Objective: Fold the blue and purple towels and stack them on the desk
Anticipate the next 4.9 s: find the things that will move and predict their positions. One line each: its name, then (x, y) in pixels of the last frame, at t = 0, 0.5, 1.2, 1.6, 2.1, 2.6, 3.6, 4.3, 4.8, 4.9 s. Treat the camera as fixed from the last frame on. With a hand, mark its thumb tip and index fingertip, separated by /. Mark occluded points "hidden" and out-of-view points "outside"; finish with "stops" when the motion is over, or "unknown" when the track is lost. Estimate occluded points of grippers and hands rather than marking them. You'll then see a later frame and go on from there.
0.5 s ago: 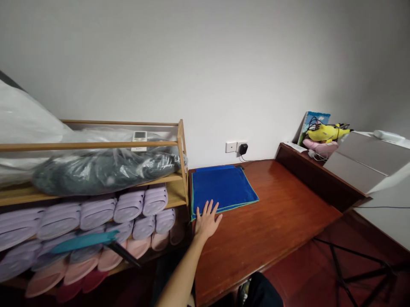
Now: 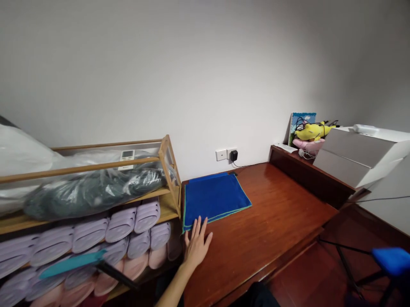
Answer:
purple towel: hidden hidden (265, 194) (261, 182) (264, 217) (242, 255) (237, 267) (250, 254) (248, 259) (250, 256)
left hand: (209, 233)/(207, 219) (212, 239)/(211, 223) (211, 240)/(211, 225) (209, 242)/(208, 227) (211, 241)/(211, 228) (240, 257)/(244, 253) (230, 264)/(233, 251) (233, 302)/(238, 285) (220, 280)/(221, 277) (223, 267)/(215, 258)

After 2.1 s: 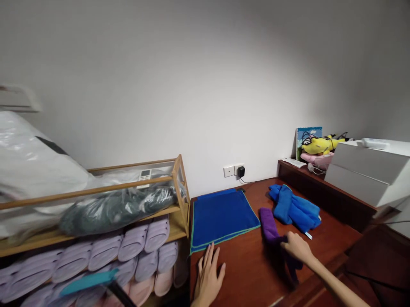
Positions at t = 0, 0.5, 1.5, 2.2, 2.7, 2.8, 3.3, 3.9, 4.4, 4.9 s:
purple towel: (275, 239) (252, 283) (247, 296) (261, 283) (260, 288) (262, 285) (252, 280) (262, 273) (264, 250) (258, 257)
left hand: (220, 265)/(220, 249) (250, 285)/(255, 280) (240, 292)/(243, 276) outside outside (232, 295)/(224, 285) (204, 306)/(204, 278) outside/(225, 291) (231, 276)/(224, 266) (204, 282)/(200, 272)
right hand: (283, 238)/(283, 237) (261, 282)/(261, 293) (236, 263)/(234, 262) (279, 244)/(277, 247) (291, 248)/(290, 250) (295, 251)/(293, 249) (264, 269)/(262, 250) (285, 251)/(285, 238) (284, 228)/(285, 220) (287, 232)/(287, 223)

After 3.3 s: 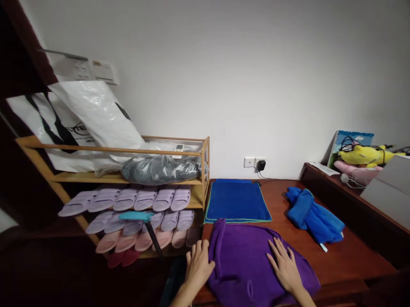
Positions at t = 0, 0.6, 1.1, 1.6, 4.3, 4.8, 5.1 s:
purple towel: (253, 263) (264, 261) (270, 243) (262, 247) (264, 252) (257, 244) (258, 245)
left hand: (209, 265)/(212, 244) (221, 286)/(227, 261) (235, 252)/(229, 242) (211, 248)/(209, 239) unknown
right hand: (267, 258)/(267, 242) (291, 251)/(293, 240) (295, 230)/(298, 224) (297, 236)/(298, 227) (316, 262)/(314, 251) (294, 220)/(295, 220) (298, 219)/(299, 216)

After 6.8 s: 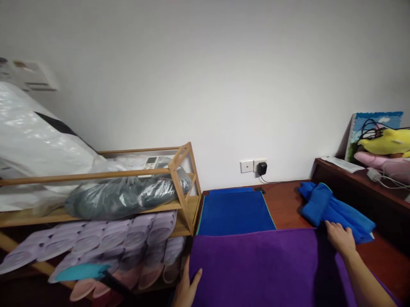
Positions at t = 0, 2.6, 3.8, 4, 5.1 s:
purple towel: (272, 269) outside outside outside outside
left hand: (197, 268)/(190, 255) (259, 219)/(258, 214) (95, 246)/(136, 218) (106, 243)/(134, 220) outside/(90, 261)
right hand: (332, 230)/(325, 224) outside outside outside/(397, 259) outside

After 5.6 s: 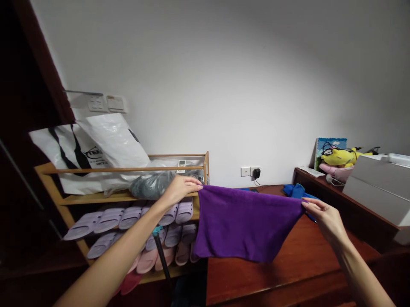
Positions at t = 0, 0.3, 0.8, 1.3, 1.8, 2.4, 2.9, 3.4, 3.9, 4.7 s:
purple towel: (243, 223) (247, 225) (252, 263) (249, 251) (244, 236) (242, 237) (244, 235) (244, 233) (246, 242) (248, 246)
left hand: (204, 188)/(203, 187) (198, 199)/(194, 203) (192, 220)/(187, 219) (217, 216)/(213, 219) (213, 210)/(214, 211) (231, 218)/(229, 211) (239, 214)/(238, 208) (235, 227)/(235, 214) (232, 261)/(232, 243) (235, 265)/(233, 247)
right hand: (304, 203)/(302, 199) (311, 203)/(312, 201) (325, 210)/(324, 207) (284, 210)/(284, 211) (271, 205)/(270, 207) (246, 215)/(248, 209) (241, 214)/(241, 208) (248, 226)/(250, 214) (265, 249)/(268, 236) (284, 262)/(291, 266)

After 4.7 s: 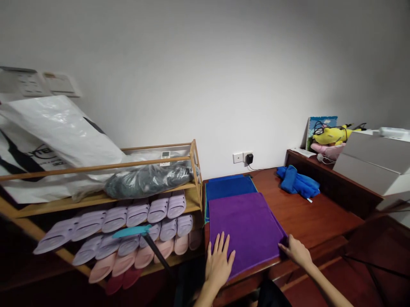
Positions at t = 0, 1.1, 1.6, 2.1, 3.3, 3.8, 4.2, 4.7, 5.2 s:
purple towel: (245, 232) (245, 235) (245, 232) (245, 232) (248, 243) (243, 239) (248, 240) (249, 249) (247, 255)
left hand: (233, 252)/(230, 235) (221, 261)/(222, 243) (231, 251)/(227, 234) (232, 251)/(227, 234) (220, 249)/(223, 246) (214, 225)/(212, 220) (215, 218)/(209, 217) (200, 219)/(195, 222) (190, 229)/(182, 232)
right hand: (280, 241)/(286, 244) (283, 241)/(282, 234) (264, 237)/(266, 223) (263, 238)/(266, 223) (275, 228)/(272, 228) (268, 211)/(267, 210) (275, 207)/(274, 207) (299, 204)/(294, 202) (309, 202)/(306, 202)

